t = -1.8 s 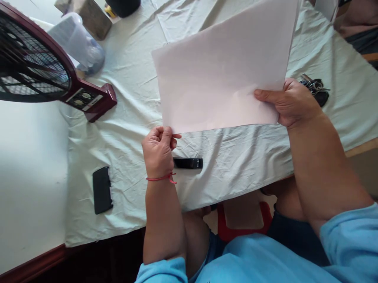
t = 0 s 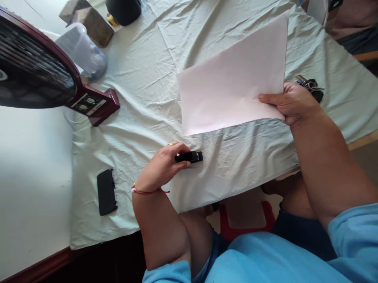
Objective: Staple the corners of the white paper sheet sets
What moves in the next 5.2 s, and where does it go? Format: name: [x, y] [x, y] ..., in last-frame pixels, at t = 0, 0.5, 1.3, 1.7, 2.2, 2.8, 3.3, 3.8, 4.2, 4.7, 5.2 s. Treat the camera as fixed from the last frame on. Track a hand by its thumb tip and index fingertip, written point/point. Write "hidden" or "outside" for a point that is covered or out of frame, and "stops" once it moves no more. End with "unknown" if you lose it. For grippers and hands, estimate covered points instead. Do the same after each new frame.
stack of white paper sheets: [235, 85] [231, 95] [229, 99] [225, 98] [225, 81] [224, 86] [217, 89] [213, 95] [215, 91] [214, 82] [203, 80]
left hand: [189, 162]/[190, 158] [185, 158]/[185, 153] [187, 152]/[187, 151] [194, 157]/[193, 158] [169, 126]/[167, 128] [184, 128]/[171, 140] [167, 123]/[162, 138] [170, 124]/[167, 131] [171, 125]/[170, 132] [165, 124]/[161, 135] [160, 128]/[149, 134]
right hand: [255, 99]/[259, 91] [252, 103]/[257, 101] [251, 105]/[254, 105] [249, 103]/[253, 101] [250, 96]/[254, 84] [250, 92]/[254, 85] [244, 95]/[250, 88] [244, 95]/[248, 90] [246, 91]/[251, 87] [247, 91]/[251, 84] [238, 103]/[244, 92]

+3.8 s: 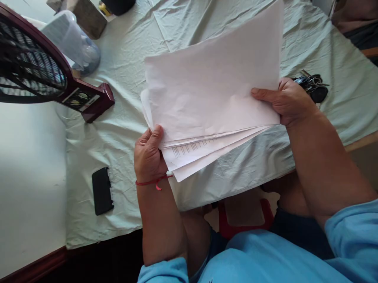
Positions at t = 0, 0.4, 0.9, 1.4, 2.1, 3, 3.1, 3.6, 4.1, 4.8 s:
stack of white paper sheets: [213, 90] [215, 87] [214, 77] [202, 75] [209, 98] [208, 69] [207, 67] [211, 66] [210, 64] [231, 83]
left hand: [167, 121]/[164, 128] [169, 122]/[167, 129] [162, 121]/[158, 133] [157, 126]/[145, 132] [161, 130]/[149, 132] [152, 119]/[158, 126] [154, 119]/[160, 132] [177, 125]/[169, 131] [177, 126]/[169, 139] [185, 133]/[180, 138]
right hand: [246, 91]/[249, 86] [248, 87]/[253, 82] [250, 86]/[253, 80] [240, 99]/[246, 88] [236, 110]/[246, 99] [249, 95]/[252, 73] [251, 95]/[254, 70] [249, 88]/[259, 68] [256, 95]/[260, 73] [250, 98]/[256, 87]

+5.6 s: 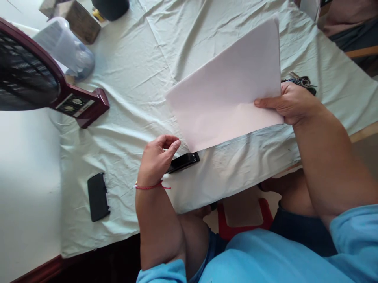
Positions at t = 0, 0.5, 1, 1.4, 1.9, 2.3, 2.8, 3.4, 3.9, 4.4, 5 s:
stack of white paper sheets: [230, 93] [231, 95] [229, 100] [225, 91] [217, 81] [218, 78] [213, 81] [213, 81] [211, 81] [193, 72] [203, 101]
left hand: [182, 141]/[180, 143] [190, 160]/[188, 153] [193, 159]/[181, 163] [193, 157]/[183, 160] [155, 124]/[159, 132] [173, 127]/[166, 141] [166, 125]/[158, 142] [160, 122]/[161, 136] [152, 123]/[155, 138] [160, 130]/[148, 135] [157, 130]/[148, 133]
right hand: [250, 104]/[255, 97] [251, 107]/[255, 101] [251, 108]/[255, 103] [248, 104]/[251, 96] [245, 100]/[248, 85] [247, 98]/[250, 84] [244, 99]/[247, 85] [243, 99]/[247, 85] [241, 99]/[248, 86] [238, 103]/[245, 87] [233, 111]/[242, 96]

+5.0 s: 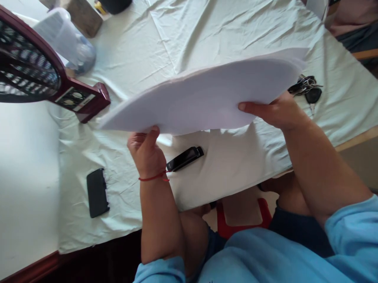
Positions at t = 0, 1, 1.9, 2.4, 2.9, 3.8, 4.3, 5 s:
stack of white paper sheets: [207, 98] [215, 68] [218, 68] [229, 88] [233, 94] [235, 97] [231, 86] [222, 81]
left hand: [160, 126]/[150, 129] [167, 115]/[166, 134] [167, 118]/[168, 134] [186, 141]/[182, 149] [183, 138]/[180, 146] [195, 153]/[185, 156] [193, 154]/[182, 159] [181, 129]/[178, 131]
right hand: [237, 109]/[246, 94] [244, 94]/[254, 80] [247, 97]/[253, 80] [248, 106]/[252, 94] [252, 109]/[255, 100] [256, 110]/[258, 102] [253, 104]/[255, 93] [250, 98]/[253, 87]

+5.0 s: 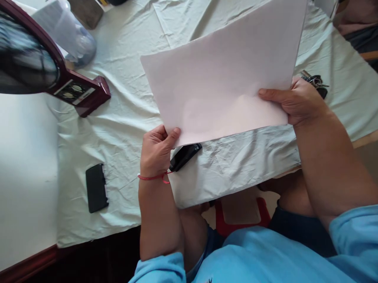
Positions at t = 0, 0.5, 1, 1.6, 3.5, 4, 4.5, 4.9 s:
stack of white paper sheets: [227, 77] [220, 82] [221, 83] [221, 84] [205, 90] [212, 91] [208, 73] [212, 76]
left hand: [184, 126]/[181, 128] [173, 122]/[164, 137] [169, 123]/[167, 132] [158, 119]/[164, 133] [164, 121]/[160, 126] unknown
right hand: [254, 96]/[258, 85] [249, 90]/[255, 82] [248, 91]/[252, 83] [245, 93]/[250, 85] [237, 106]/[244, 95] [237, 107]/[243, 91] [240, 91]/[247, 85] [242, 89]/[249, 82]

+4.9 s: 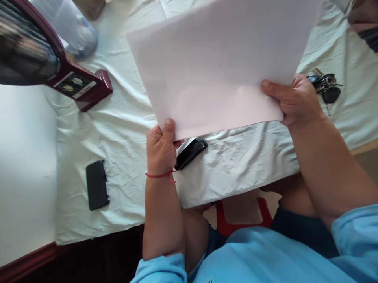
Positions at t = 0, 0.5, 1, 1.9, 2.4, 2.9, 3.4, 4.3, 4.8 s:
stack of white paper sheets: [223, 71] [236, 79] [243, 84] [252, 86] [251, 88] [250, 87] [251, 82] [219, 98] [220, 99]
black stapler: [191, 153] [191, 153] [191, 153] [189, 155] [189, 155] [191, 154] [195, 163] [192, 164] [192, 164]
left hand: [176, 112]/[173, 128] [187, 135]/[181, 129] [188, 135]/[188, 138] [198, 150]/[198, 143] [197, 149]/[199, 143] [201, 149]/[203, 144] [201, 157]/[202, 157] [183, 125]/[178, 139] [191, 135]/[183, 133]
right hand: [254, 85]/[260, 79] [255, 96]/[263, 94] [261, 98]/[269, 98] [273, 98]/[277, 94] [272, 99]/[276, 98] [268, 98]/[275, 97] [271, 97]/[278, 90] [245, 97]/[248, 98] [246, 97]/[245, 97]

